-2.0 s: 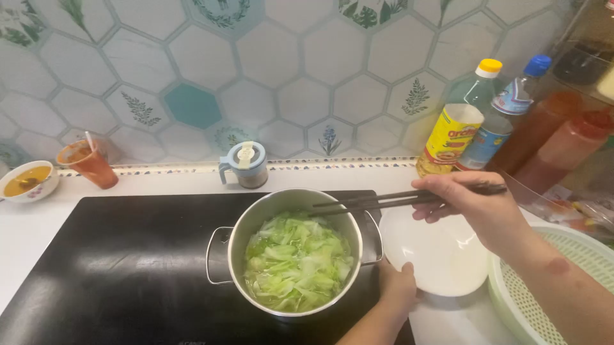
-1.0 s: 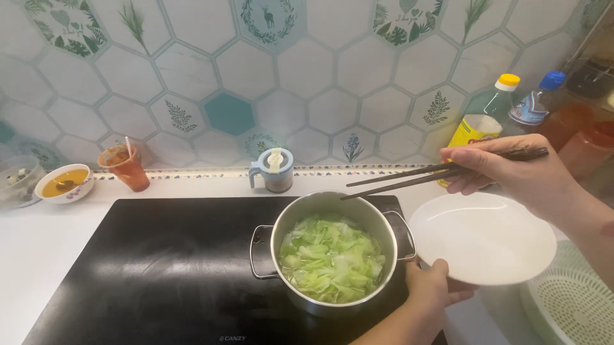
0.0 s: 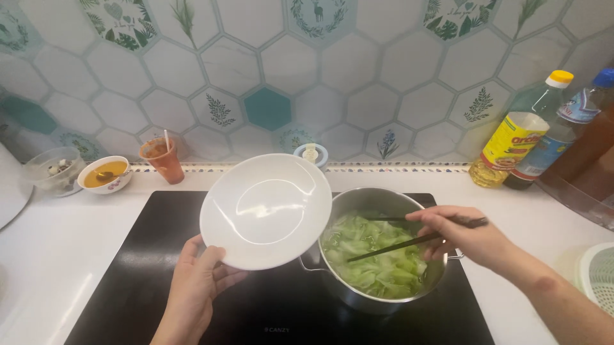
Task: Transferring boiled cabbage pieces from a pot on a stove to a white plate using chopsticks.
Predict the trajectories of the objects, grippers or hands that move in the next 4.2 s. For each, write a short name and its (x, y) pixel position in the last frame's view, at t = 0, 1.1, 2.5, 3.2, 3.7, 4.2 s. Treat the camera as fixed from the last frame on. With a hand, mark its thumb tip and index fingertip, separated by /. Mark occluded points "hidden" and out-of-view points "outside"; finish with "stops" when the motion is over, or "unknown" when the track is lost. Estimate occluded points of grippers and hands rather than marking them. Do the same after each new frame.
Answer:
white plate: (266, 211) (274, 208) (310, 215) (280, 206) stops
pair of dark chopsticks: (422, 232) (486, 207) (371, 172) (458, 239) (453, 242) (486, 212)
clump of boiled cabbage: hidden (395, 211) (288, 203) (266, 202) stops
clump of boiled cabbage: hidden hidden hidden hidden (391, 258) (404, 218)
left hand: (224, 244)/(213, 237) (232, 231)/(224, 223) (261, 235)/(261, 222) (237, 232)/(232, 221) stops
right hand: (429, 216)/(412, 219) (552, 164)/(505, 202) (415, 119)/(388, 160) (466, 221)/(452, 226) (480, 208)/(457, 236) (542, 173)/(499, 207)

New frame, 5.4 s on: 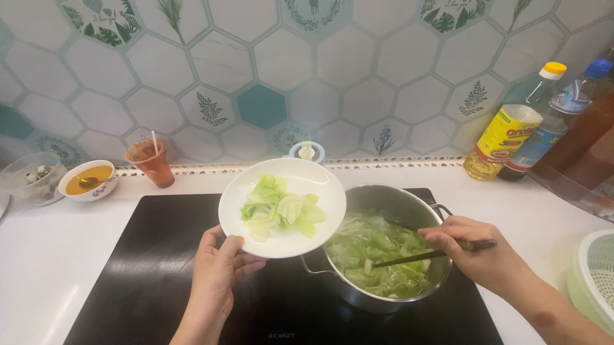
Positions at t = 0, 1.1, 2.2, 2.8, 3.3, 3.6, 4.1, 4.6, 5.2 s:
white plate: (283, 208) (279, 209) (319, 220) (282, 209) (279, 210) (276, 210) (278, 210) (312, 216) (296, 217)
pair of dark chopsticks: (436, 245) (500, 218) (429, 174) (465, 201) (412, 234) (430, 233) (479, 214) (404, 187) (469, 176)
clump of boiled cabbage: hidden (391, 217) (312, 192) (279, 195) (276, 195) (273, 197) (276, 198) hidden hidden
clump of boiled cabbage: hidden hidden hidden hidden hidden (378, 246) (390, 215) (313, 215) (298, 225)
left hand: (240, 237)/(234, 227) (238, 237)/(231, 227) (271, 244)/(268, 230) (241, 241)/(234, 229) (237, 242)/(229, 230) (234, 242)/(227, 230) (237, 242)/(230, 230) (270, 240)/(262, 228) (253, 241)/(247, 231)
right hand: (428, 237)/(423, 234) (584, 185)/(530, 225) (518, 125)/(464, 169) (492, 179)/(475, 188) (414, 218)/(404, 224) (459, 197)/(437, 225) (556, 174)/(505, 209) (471, 136)/(431, 179) (489, 156)/(474, 163)

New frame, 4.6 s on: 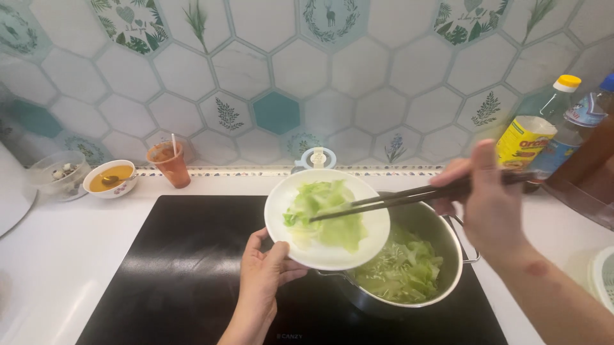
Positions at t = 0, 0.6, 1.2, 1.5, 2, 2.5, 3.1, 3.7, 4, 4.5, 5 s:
white plate: (327, 219) (312, 220) (312, 220) (313, 221) (312, 221) (312, 219) (311, 219) (330, 227) stops
pair of dark chopsticks: (422, 194) (485, 184) (412, 239) (411, 241) (423, 239) (500, 229) (528, 213) (450, 170) (397, 186) (439, 154) (398, 182)
clump of boiled cabbage: (331, 218) (314, 228) (313, 231) (313, 232) (313, 231) (313, 231) (312, 229) hidden hidden hidden hidden
clump of boiled cabbage: hidden hidden hidden hidden (382, 250) (396, 222) (416, 210) (329, 197) (312, 206) (318, 207) (322, 205)
left hand: (286, 242)/(278, 230) (270, 243)/(263, 233) (267, 241)/(264, 234) (268, 242)/(265, 234) (267, 243)/(266, 233) (268, 239)/(264, 231) (267, 243)/(264, 229) (283, 247)/(281, 231) (283, 248)/(282, 233) stops
right hand: (491, 145)/(449, 186) (506, 165)/(490, 171) (412, 229)/(400, 227) (416, 220)/(405, 239) (439, 210)/(422, 233) (554, 190)/(507, 225) (612, 175)/(546, 218) (499, 121)/(453, 169) (389, 162)/(384, 185) (479, 105)/(454, 135) (412, 169)/(399, 174)

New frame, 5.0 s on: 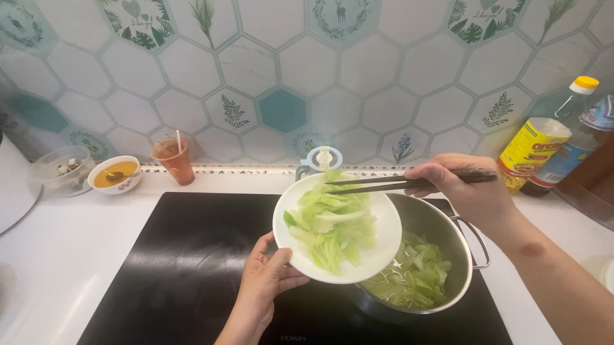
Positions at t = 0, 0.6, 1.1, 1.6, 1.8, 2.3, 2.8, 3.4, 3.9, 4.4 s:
white plate: (337, 228) (336, 229) (337, 228) (337, 228) (327, 226) stops
pair of dark chopsticks: (411, 182) (430, 207) (413, 175) (441, 160) (500, 189) (478, 233) (471, 255) (491, 238) (481, 261) (523, 244)
clump of boiled cabbage: hidden hidden hidden hidden hidden hidden hidden hidden (417, 273) (423, 249)
left hand: (289, 250)/(288, 234) (287, 248)/(286, 235) (288, 249)/(287, 234) (288, 248)/(288, 234) (278, 247)/(277, 233) stops
right hand: (425, 169)/(412, 174) (453, 195)/(437, 200) (442, 154)/(424, 167) (467, 140)/(454, 146) (540, 157)/(513, 170) (491, 203)/(476, 220) (460, 233)/(459, 256) (505, 209)/(488, 220) (490, 226)/(478, 252) (570, 205)/(528, 241)

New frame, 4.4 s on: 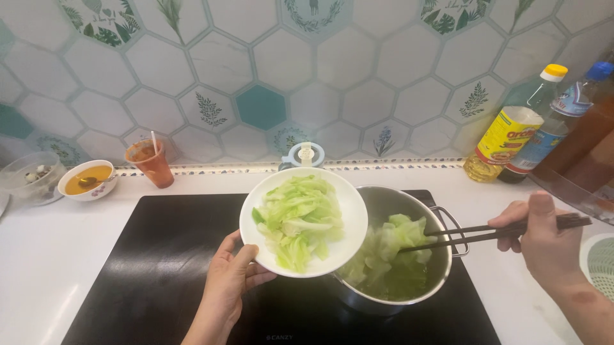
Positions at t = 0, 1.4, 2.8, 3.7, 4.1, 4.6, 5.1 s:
white plate: (303, 222) (316, 223) stops
pair of dark chopsticks: (494, 232) (468, 146) (373, 158) (373, 167) (428, 164) (347, 170) (402, 173)
clump of boiled cabbage: (401, 241) (352, 172) (301, 207) stops
left hand: (255, 246)/(254, 233) (271, 247)/(268, 228) stops
right hand: (535, 192)/(499, 229) (558, 85)/(521, 133) (393, 125)/(383, 144) (390, 145)/(381, 152) (441, 141)/(431, 148) (361, 143)/(353, 152) (423, 155)/(411, 161)

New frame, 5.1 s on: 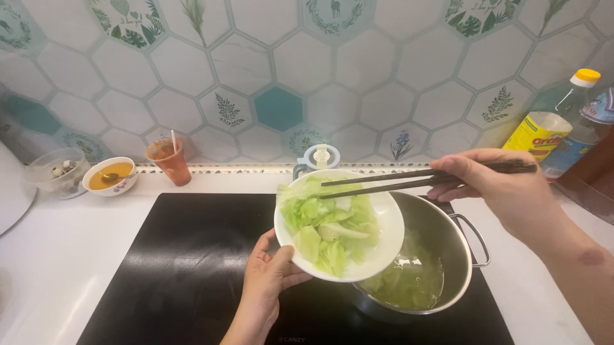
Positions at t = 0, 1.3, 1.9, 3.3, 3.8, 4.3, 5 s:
white plate: (339, 226) (317, 223) (317, 222) (320, 223) (327, 221) stops
pair of dark chopsticks: (429, 177) (436, 259) (499, 242) (544, 199) (464, 191) (492, 169) (486, 199)
clump of boiled cabbage: (321, 208) (302, 205) (302, 206) (304, 206) hidden hidden hidden
clump of boiled cabbage: hidden (373, 268) (395, 257) (426, 210) (337, 206) (345, 212) (347, 214)
left hand: (291, 247)/(287, 229) (270, 246)/(267, 230) (271, 246)/(268, 231) (275, 246)/(268, 231) (279, 243)/(278, 231) stops
right hand: (453, 159)/(439, 165) (447, 235)/(430, 248) (538, 204)/(497, 237) outside/(585, 200) (515, 161)/(465, 187) (537, 119)/(505, 154) (544, 153)/(502, 192)

